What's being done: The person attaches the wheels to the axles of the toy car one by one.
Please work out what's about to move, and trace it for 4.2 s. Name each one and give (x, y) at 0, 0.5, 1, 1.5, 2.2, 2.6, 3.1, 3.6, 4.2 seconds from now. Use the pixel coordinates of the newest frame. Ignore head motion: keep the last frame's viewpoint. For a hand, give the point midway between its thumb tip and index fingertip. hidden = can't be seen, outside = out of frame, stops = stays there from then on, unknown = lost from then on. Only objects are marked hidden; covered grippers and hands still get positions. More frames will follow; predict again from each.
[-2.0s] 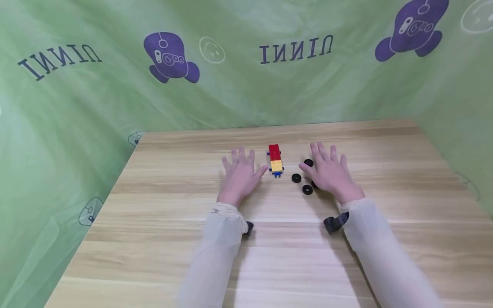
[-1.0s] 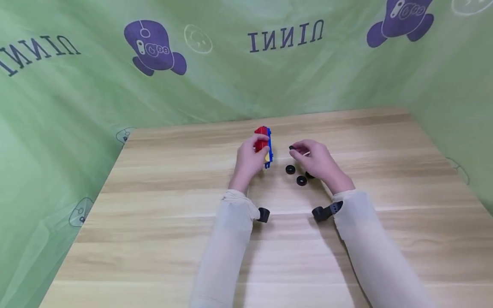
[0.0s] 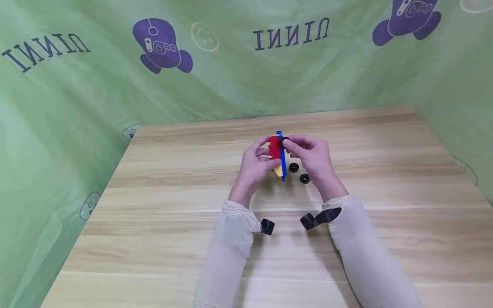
black toy wheel: (285, 142) (282, 145) (282, 146) (284, 147) (280, 145) (279, 144) (279, 144) (277, 143) (273, 140)
right hand: (285, 140) (281, 142) (280, 144) (282, 145) (288, 140) (293, 164) (292, 169) (289, 164) (286, 160)

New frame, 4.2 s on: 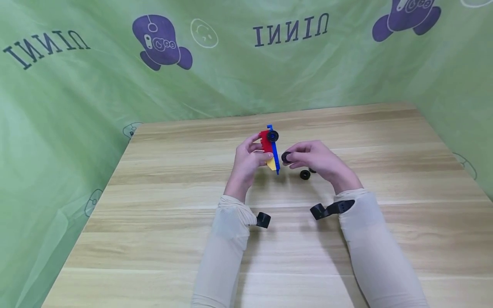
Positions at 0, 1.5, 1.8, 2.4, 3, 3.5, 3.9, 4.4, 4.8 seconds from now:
red, yellow and blue toy car: (270, 150) (270, 152) (270, 152) (272, 152) (272, 152) (264, 157) (264, 158) (267, 159) (271, 156)
black toy wheel: (273, 136) (274, 139) (273, 139) (275, 139) (274, 138) (256, 143) (252, 148) (253, 151) (260, 142)
black toy wheel: (287, 157) (277, 165) (276, 166) (279, 166) (279, 165) (260, 174) (261, 176) (266, 175) (268, 173)
black toy wheel: (313, 169) (313, 169) (313, 169) (313, 169) (313, 169) (313, 169) (313, 169) (313, 167) (305, 157)
right hand: (286, 156) (277, 164) (276, 165) (279, 165) (279, 164) (300, 155) (317, 167) (314, 169) (307, 157)

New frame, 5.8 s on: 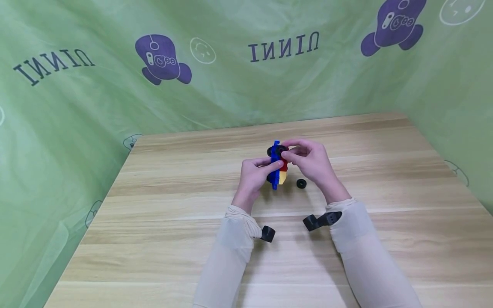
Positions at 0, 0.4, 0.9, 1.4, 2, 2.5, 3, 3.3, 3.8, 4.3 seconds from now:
red, yellow and blue toy car: (278, 165) (277, 163) (277, 164) (278, 165) (280, 162) (283, 163) (282, 160) (277, 159) (277, 159) (274, 156)
black toy wheel: (282, 151) (284, 143) (280, 147) (284, 148) (279, 148) (277, 150) (276, 147) (272, 145) (272, 146) (268, 145)
black toy wheel: (301, 183) (301, 183) (301, 183) (301, 183) (301, 183) (301, 183) (301, 183) (301, 183) (299, 185) (288, 175)
left hand: (282, 160) (280, 159) (280, 159) (282, 160) (282, 158) (286, 158) (284, 156) (279, 154) (278, 154) (274, 151)
right hand: (282, 149) (287, 144) (282, 152) (285, 145) (282, 144) (280, 147) (281, 144) (292, 146) (300, 187) (290, 177)

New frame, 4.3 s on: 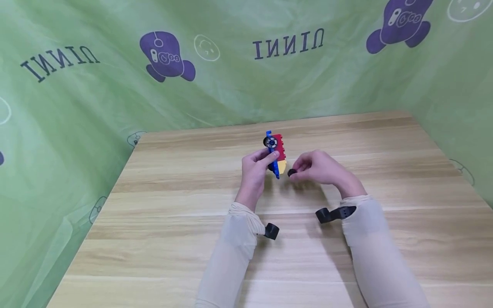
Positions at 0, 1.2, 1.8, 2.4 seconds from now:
black toy wheel: (292, 173) (275, 166) stops
right hand: (294, 175) (279, 157) (281, 160) (284, 156)

